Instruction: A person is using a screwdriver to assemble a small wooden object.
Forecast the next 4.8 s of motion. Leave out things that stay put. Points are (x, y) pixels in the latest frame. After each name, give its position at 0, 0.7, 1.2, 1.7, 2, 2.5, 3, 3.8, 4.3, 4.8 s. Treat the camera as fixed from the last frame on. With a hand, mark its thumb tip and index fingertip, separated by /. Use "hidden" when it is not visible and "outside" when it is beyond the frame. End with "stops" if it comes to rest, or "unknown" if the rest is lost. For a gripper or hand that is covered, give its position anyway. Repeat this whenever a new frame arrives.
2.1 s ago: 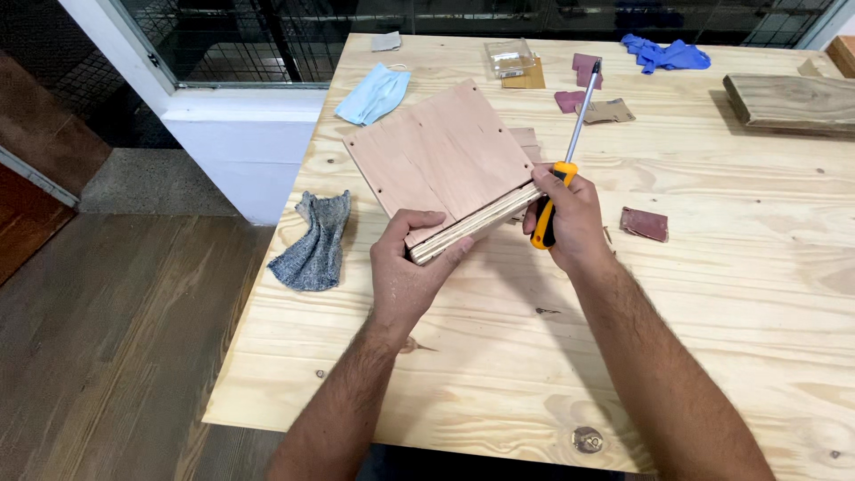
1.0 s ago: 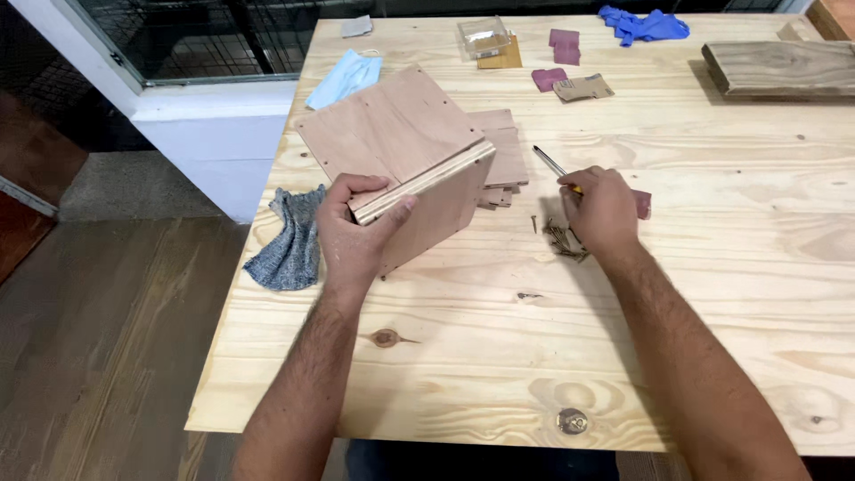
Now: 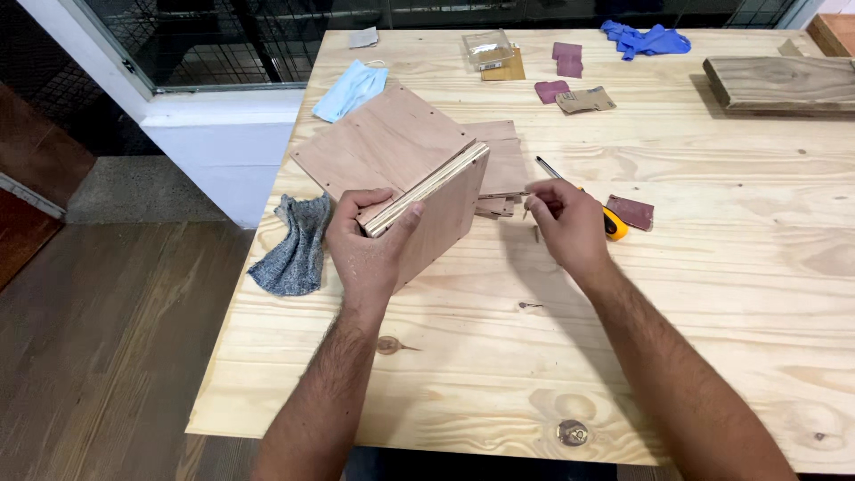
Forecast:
joined plywood panels: (401, 174) (398, 178) (403, 178) (419, 175) (417, 177) (406, 225) (412, 238) (425, 281) stops
brass-colored screw: (525, 210) (480, 169) (483, 175) hidden hidden hidden hidden (409, 207) (415, 212) (417, 212)
left hand: (419, 205)/(385, 194) (422, 210)/(388, 199) (429, 221)/(395, 210) (445, 238)/(411, 223) (440, 241)/(410, 219) (454, 301)/(439, 238) (363, 180)/(355, 158) (383, 184)/(404, 203) (390, 195)/(397, 235) (417, 215)/(431, 185)
right hand: (532, 203)/(530, 194) (483, 174)/(490, 166) (475, 179)/(505, 133) (495, 206)/(497, 152) (496, 200)/(497, 151) (486, 165)/(465, 145) (468, 164)/(442, 152) (406, 216)/(409, 191) (415, 220)/(410, 203) (421, 222)/(429, 200)

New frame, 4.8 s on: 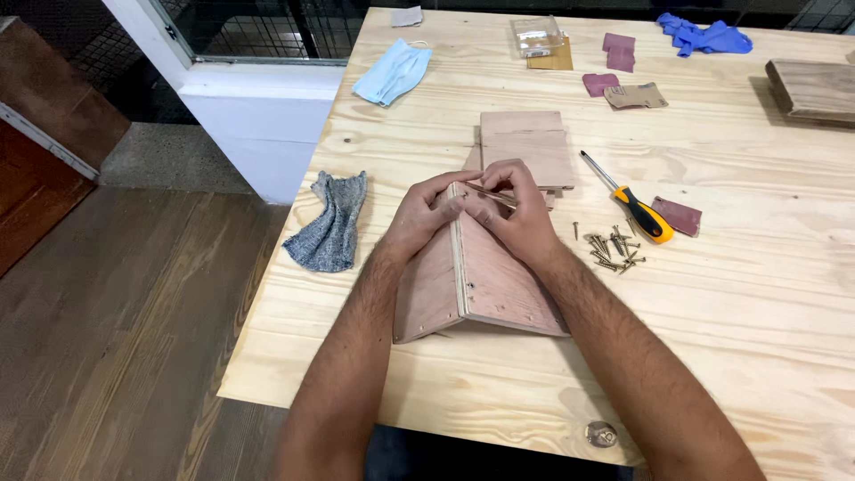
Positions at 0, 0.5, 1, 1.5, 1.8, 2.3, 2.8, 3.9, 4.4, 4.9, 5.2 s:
yellow and black screwdriver: (624, 196) (624, 196) (666, 131) (571, 136) (557, 134) (559, 136) (561, 138) (556, 140) stops
left hand: (467, 199)/(480, 170) (478, 198)/(484, 182) (469, 203)/(478, 191) stops
right hand: (466, 207)/(476, 185) (580, 189)/(593, 176) (672, 148)/(688, 142) (614, 82)/(647, 68) (589, 80)/(632, 58) (592, 83)/(635, 61) (598, 84)/(638, 62) (588, 88)/(608, 75) (600, 107)/(593, 65) (595, 103)/(608, 83) (593, 116)/(603, 83)

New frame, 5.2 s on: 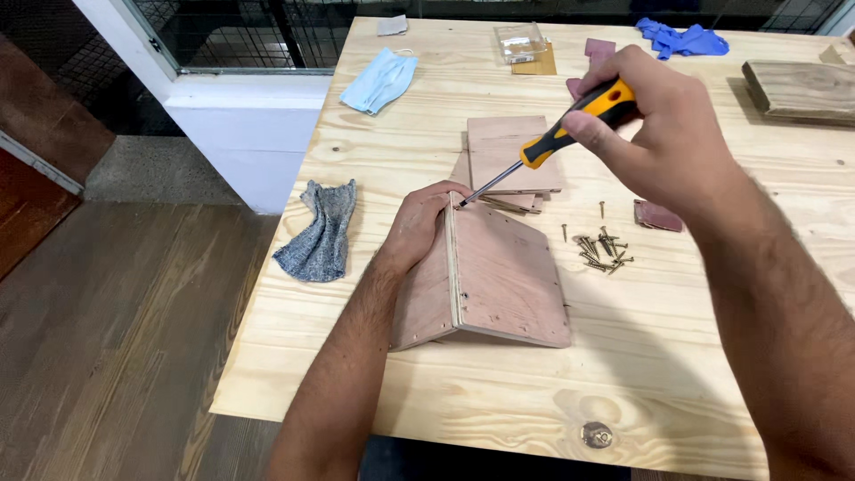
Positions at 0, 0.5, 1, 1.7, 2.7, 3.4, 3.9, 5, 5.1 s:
right hand: (573, 123)/(581, 91) (577, 122)/(580, 93) (584, 135)/(577, 92) (592, 127)/(596, 105) (592, 127)/(596, 111) (590, 131)/(605, 114) (586, 117)/(602, 115) (586, 129)/(587, 93) (580, 125)/(603, 111)

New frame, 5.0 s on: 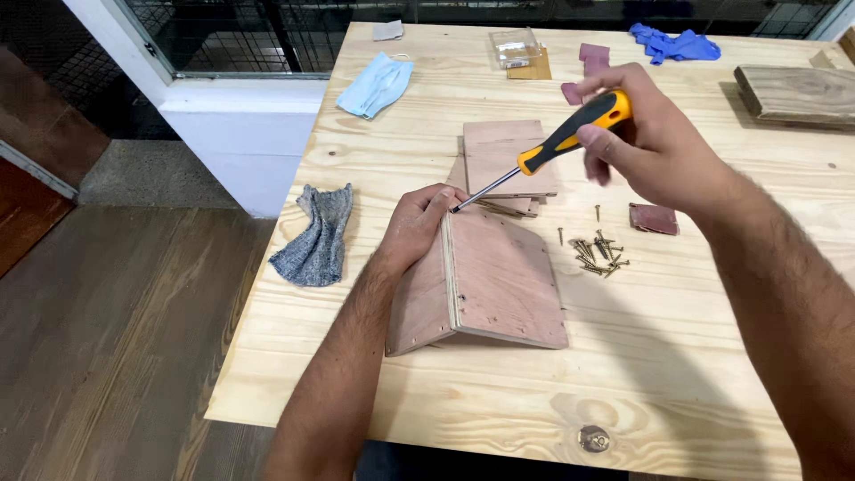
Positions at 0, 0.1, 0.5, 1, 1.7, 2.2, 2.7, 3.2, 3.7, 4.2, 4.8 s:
yellow and black screwdriver: (532, 160) (532, 163) (531, 164) (530, 165) (527, 166) (526, 158) (529, 168) (529, 173) (531, 181) (498, 141) (508, 152)
left hand: (449, 190)/(466, 204) (449, 190)/(465, 203) (448, 190)/(465, 204) (449, 190)/(466, 203) (448, 191)/(465, 202) (449, 190)/(466, 205) (447, 183)/(454, 203) (439, 181)/(463, 199) (427, 175)/(451, 195) stops
right hand: (584, 133)/(585, 97) (577, 130)/(600, 116) (574, 126)/(601, 120) (563, 112)/(590, 114) (588, 132)/(577, 104) (563, 105)/(575, 97) (574, 148)/(585, 108) (578, 172)/(568, 136) (574, 170)/(583, 163) (531, 118)/(539, 82) (530, 106)/(569, 95)

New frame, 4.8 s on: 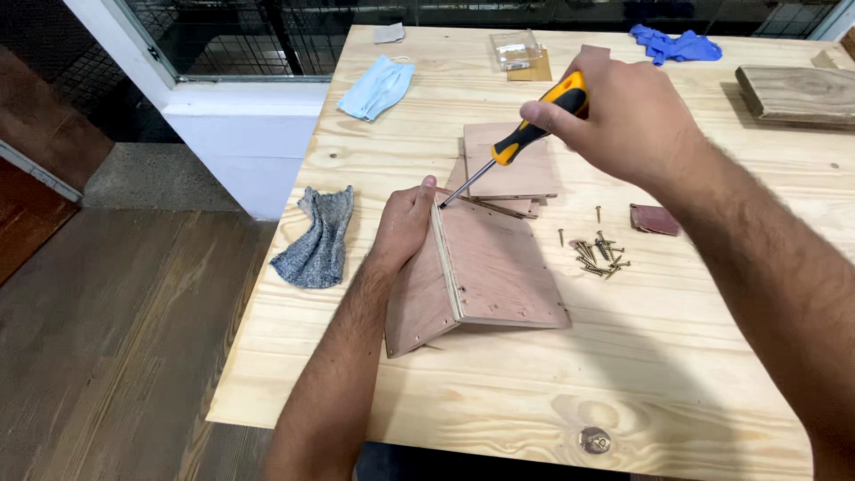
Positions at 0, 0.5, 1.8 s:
yellow and black screwdriver: (508, 150) (504, 149) (545, 235)
left hand: (430, 177)/(453, 197) (434, 177)/(455, 198) (426, 194)/(433, 213)
right hand: (529, 103)/(569, 92) (541, 102)/(555, 91) (518, 246)/(534, 235)

